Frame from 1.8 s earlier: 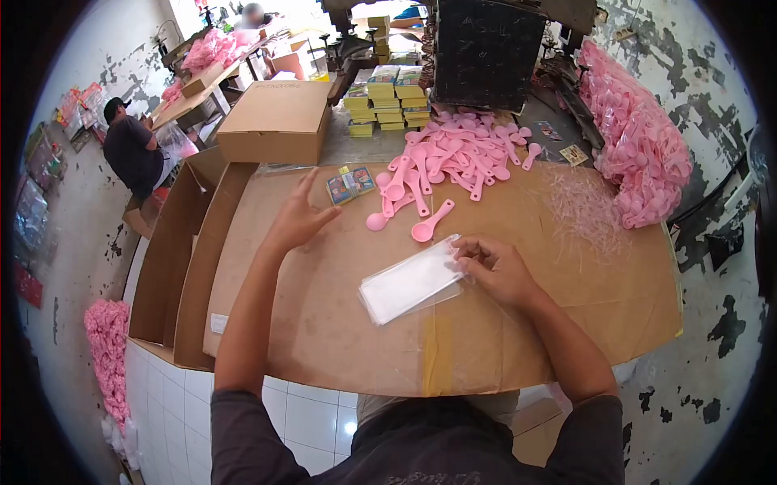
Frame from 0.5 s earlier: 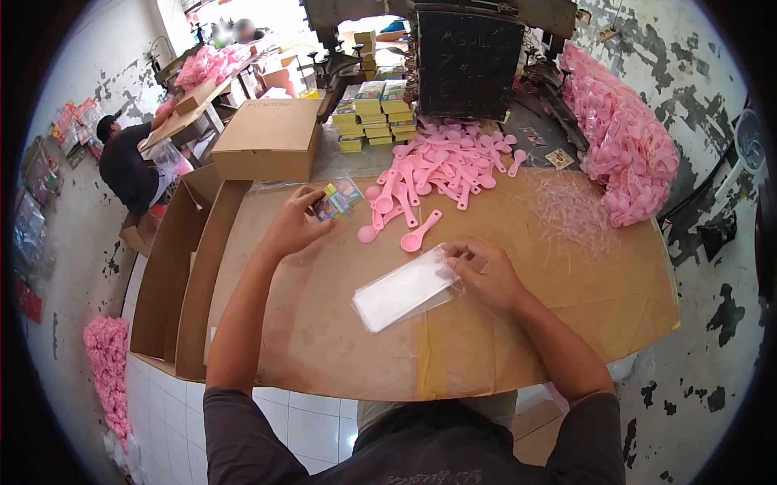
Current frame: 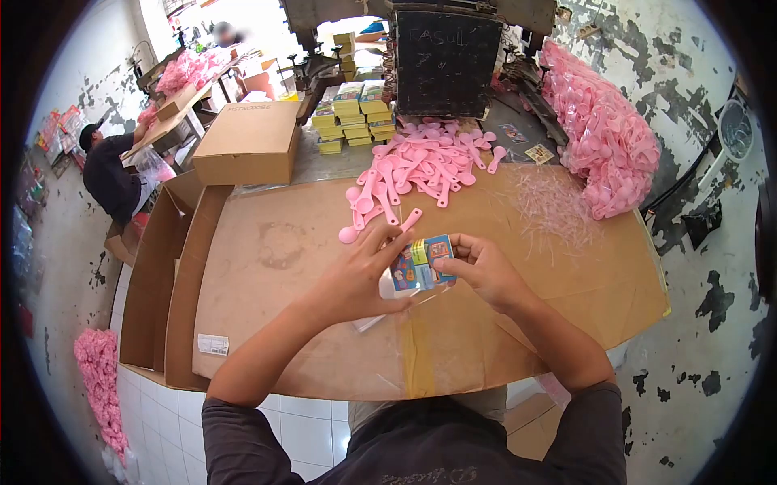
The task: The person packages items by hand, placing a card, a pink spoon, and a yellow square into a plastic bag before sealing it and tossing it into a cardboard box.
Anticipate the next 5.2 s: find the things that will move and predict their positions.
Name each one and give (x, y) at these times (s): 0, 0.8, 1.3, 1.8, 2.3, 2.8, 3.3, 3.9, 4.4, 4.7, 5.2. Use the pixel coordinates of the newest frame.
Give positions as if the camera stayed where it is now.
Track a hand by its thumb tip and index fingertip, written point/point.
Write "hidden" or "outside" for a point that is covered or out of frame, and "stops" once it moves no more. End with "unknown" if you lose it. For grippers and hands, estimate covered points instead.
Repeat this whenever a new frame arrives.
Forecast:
stack of blue printed cards: (422, 263) (488, 249) stops
yellow and blue paper band: (421, 263) (389, 311) (431, 371) (446, 363) (421, 349) (422, 349) (434, 365) hidden hidden hidden hidden
left hand: (409, 298)/(413, 236) (400, 336)/(402, 269) (430, 376)/(432, 331) (433, 367)/(441, 346) (412, 342)/(427, 332) (416, 354)/(425, 336) (427, 368)/(434, 355) (432, 378)/(407, 333) (427, 415)/(442, 380) (375, 369)/(385, 344) (387, 288)/(381, 264)
right hand: (435, 263)/(428, 249) (513, 243)/(521, 231) (442, 372)/(430, 359) (446, 364)/(444, 354) (436, 367)/(423, 348) (434, 370)/(424, 353) (438, 363)/(440, 355) (452, 386)/(439, 369) (617, 352)/(614, 353) (584, 374)/(584, 375) (613, 343)/(615, 341)

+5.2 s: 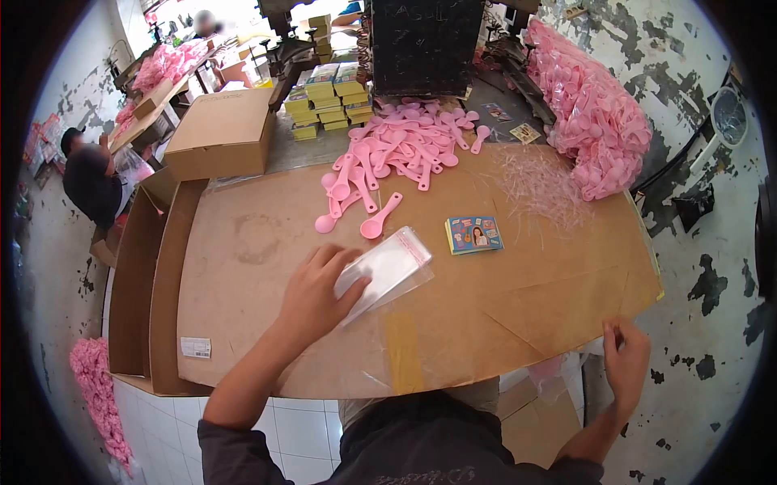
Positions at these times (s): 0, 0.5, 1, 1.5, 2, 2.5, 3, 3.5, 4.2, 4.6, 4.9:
blue card with yellow back: hidden (475, 231) (410, 235) (392, 272) (367, 283) (358, 272) (365, 292) (360, 320) (347, 331) (382, 281) (383, 297)
clear plastic bag: (382, 273) (374, 274) (356, 282) (361, 295) (362, 288) (354, 281) (363, 294) (359, 311) (354, 314) (377, 279) (378, 290)
pink plastic spoon: (380, 217) (380, 217) (380, 217) (380, 217) (378, 221) (399, 232) (410, 250) (362, 310) (352, 328) hidden hidden
left hand: (365, 281)/(358, 255) (361, 258)/(353, 245) (356, 251)/(364, 257) (376, 276)/(381, 272) (365, 262)/(371, 260) (355, 252)/(361, 249) (371, 267)/(379, 262) (367, 278)/(381, 272) (357, 286)/(385, 265) (366, 292)/(374, 243) (366, 272)/(377, 244)
right hand: (609, 332)/(611, 330) (486, 227)/(483, 212) (426, 226)/(418, 212) (399, 254)/(386, 238) (386, 220)/(376, 212) (405, 232)/(398, 220) (415, 249)/(406, 241) (382, 276)/(338, 254) (371, 297)/(364, 286) (375, 248)/(377, 237) (372, 249)/(376, 236)

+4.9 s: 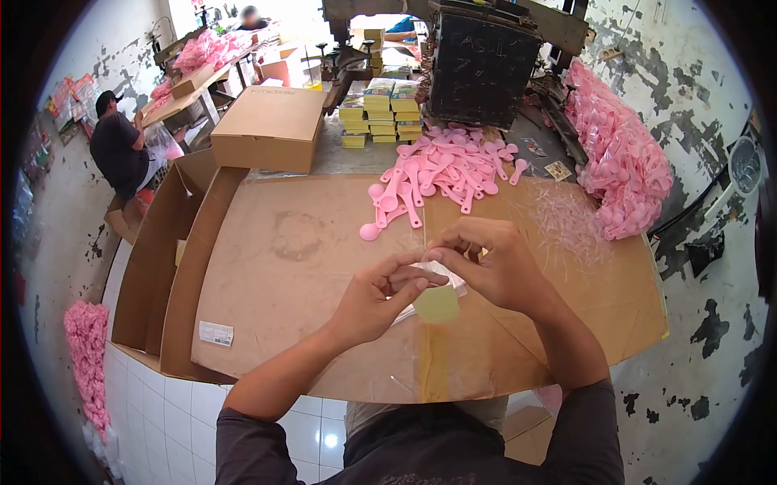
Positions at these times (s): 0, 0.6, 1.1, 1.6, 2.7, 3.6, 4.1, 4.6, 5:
blue card with yellow back: (437, 304) (424, 326) (429, 310) (429, 309) (441, 300) (197, 169) hidden hidden hidden
clear plastic bag: (436, 297) (424, 320) (428, 304) (429, 305) (441, 300) (200, 167) hidden hidden hidden
pink plastic spoon: hidden hidden hidden (430, 335) (437, 329) (217, 155) hidden hidden hidden
blue card with yellow back: hidden hidden hidden hidden hidden (509, 258) (509, 257) (467, 270) (448, 295)
left hand: (422, 280)/(434, 256) (418, 292)/(422, 258) (417, 272)/(423, 251) (415, 269)/(422, 254) (419, 282)/(426, 271) (216, 196)/(236, 169) (409, 274)/(403, 264) (408, 269)/(407, 261) (391, 258)/(395, 254)
right hand: (438, 258)/(441, 247) (428, 270)/(428, 258) (594, 217)/(591, 204) (443, 295)/(433, 273) (461, 278)/(449, 268) (521, 236)/(521, 215) (518, 253)/(518, 240) (477, 264)/(474, 256) (455, 286)/(450, 278)

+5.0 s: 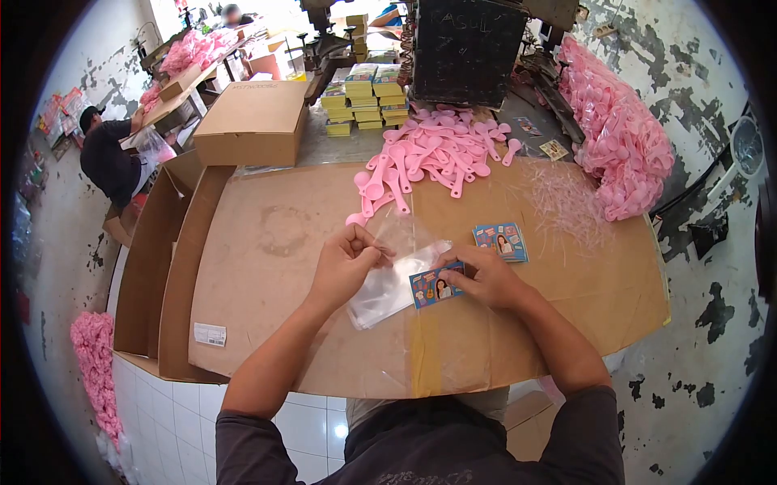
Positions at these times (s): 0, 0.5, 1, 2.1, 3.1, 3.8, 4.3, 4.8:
blue card with yellow back: (437, 286) (438, 284) (443, 262) (398, 288) (400, 302) (409, 300) (410, 317) (411, 318)
clear plastic bag: (391, 269) (388, 251) (394, 280) (395, 291) (401, 297) (413, 288) (413, 307) (411, 311)
pink plastic spoon: hidden hidden hidden hidden (434, 250) (405, 299) (410, 351) (402, 345)
left hand: (376, 249)/(380, 245) (361, 229)/(373, 241) (397, 263)/(402, 273) (403, 264)/(407, 268) (409, 271)/(416, 271) (398, 285)/(414, 252) (408, 281)/(419, 251) (410, 291)/(418, 257)
right hand: (445, 276)/(440, 268) (445, 275)/(440, 263) (453, 251)/(449, 242) (442, 202)/(439, 201) (459, 227)/(451, 222) (433, 264)/(434, 262) (431, 255)/(427, 242) (451, 229)/(455, 222)

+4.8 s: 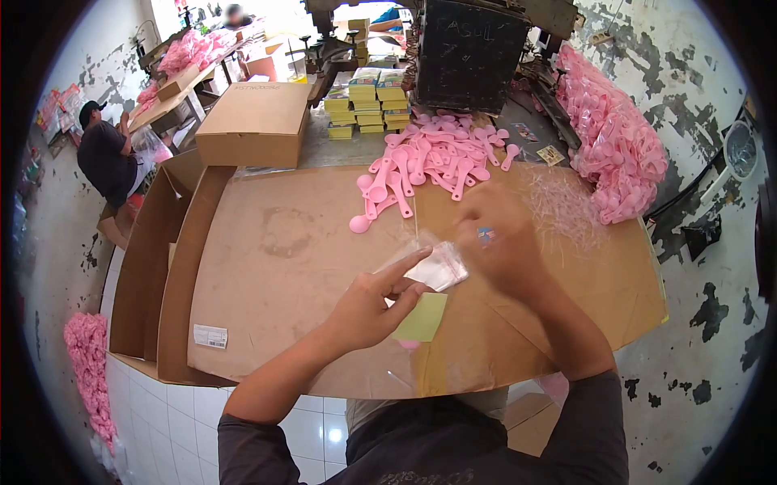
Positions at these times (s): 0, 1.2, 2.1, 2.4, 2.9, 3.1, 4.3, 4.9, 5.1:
blue card with yellow back: (420, 316) (438, 295) (438, 295) (430, 276) (165, 233) hidden hidden hidden hidden
clear plastic bag: (419, 310) (438, 292) (438, 294) (430, 277) (165, 233) hidden hidden hidden hidden
pink plastic spoon: (410, 343) (438, 323) (439, 327) (435, 311) hidden hidden hidden hidden hidden
blue card with yellow back: hidden hidden hidden hidden (500, 244) (500, 244) (446, 235) (452, 250) (444, 246)
left hand: (419, 291)/(425, 257) (418, 273)/(428, 264) (419, 278)/(428, 266) (418, 266)/(420, 246) (236, 201)/(249, 180) (388, 253)/(377, 232) (398, 255)/(402, 247) (410, 265)/(400, 230) (412, 270)/(404, 233)
right hand: (460, 229)/(464, 223) (454, 272)/(448, 265) (458, 271)/(449, 254) (451, 287)/(437, 263) (522, 242)/(525, 223) (522, 246)/(529, 227) (464, 227)/(460, 220) (464, 242)/(461, 233) (463, 235)/(461, 229)

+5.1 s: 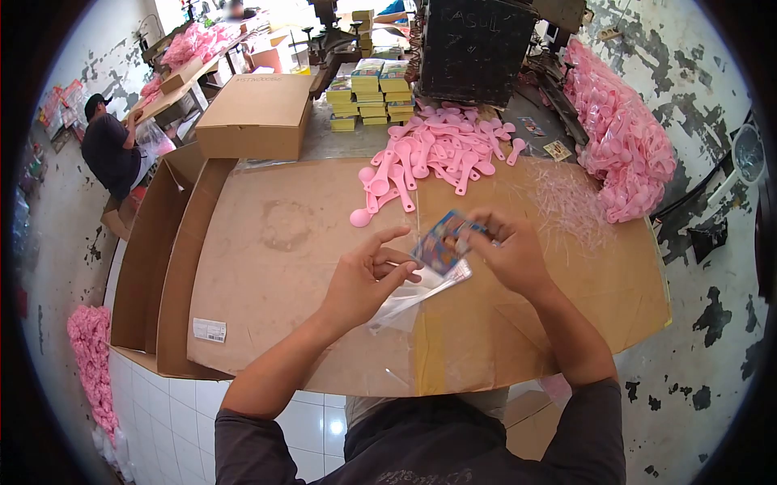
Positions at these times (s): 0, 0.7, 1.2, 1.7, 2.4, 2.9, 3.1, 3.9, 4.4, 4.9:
blue card with yellow back: (446, 242) (431, 259) (409, 281) (400, 289) (398, 283) (399, 301) (399, 313) (406, 319) (412, 323) (413, 310)
clear plastic bag: (401, 290) (401, 294) (401, 292) (397, 297) (395, 290) (400, 299) (402, 304) (416, 281) (412, 317) (413, 300)
pink plastic spoon: hidden hidden hidden hidden (442, 231) (429, 255) (406, 295) hidden hidden hidden
bunch of pink plastic spoons: (386, 179) (386, 179) (386, 179) (395, 207) (417, 212) stops
left hand: (412, 267)/(405, 229) (412, 268)/(407, 231) (412, 268)/(412, 244) (410, 273)/(409, 261) (401, 258)/(405, 240) (407, 263)/(414, 255) (410, 267)/(419, 258) (416, 285)/(427, 247) (407, 286)/(412, 247) (408, 274)/(421, 243)
right hand: (466, 231)/(464, 225) (452, 249)/(450, 235) (409, 184)/(403, 176) (395, 210)/(389, 190) (466, 222)/(457, 214) (449, 243)/(431, 201) (434, 273)/(402, 226) (434, 254)/(431, 244) (423, 259)/(416, 246) (572, 203)/(567, 207)

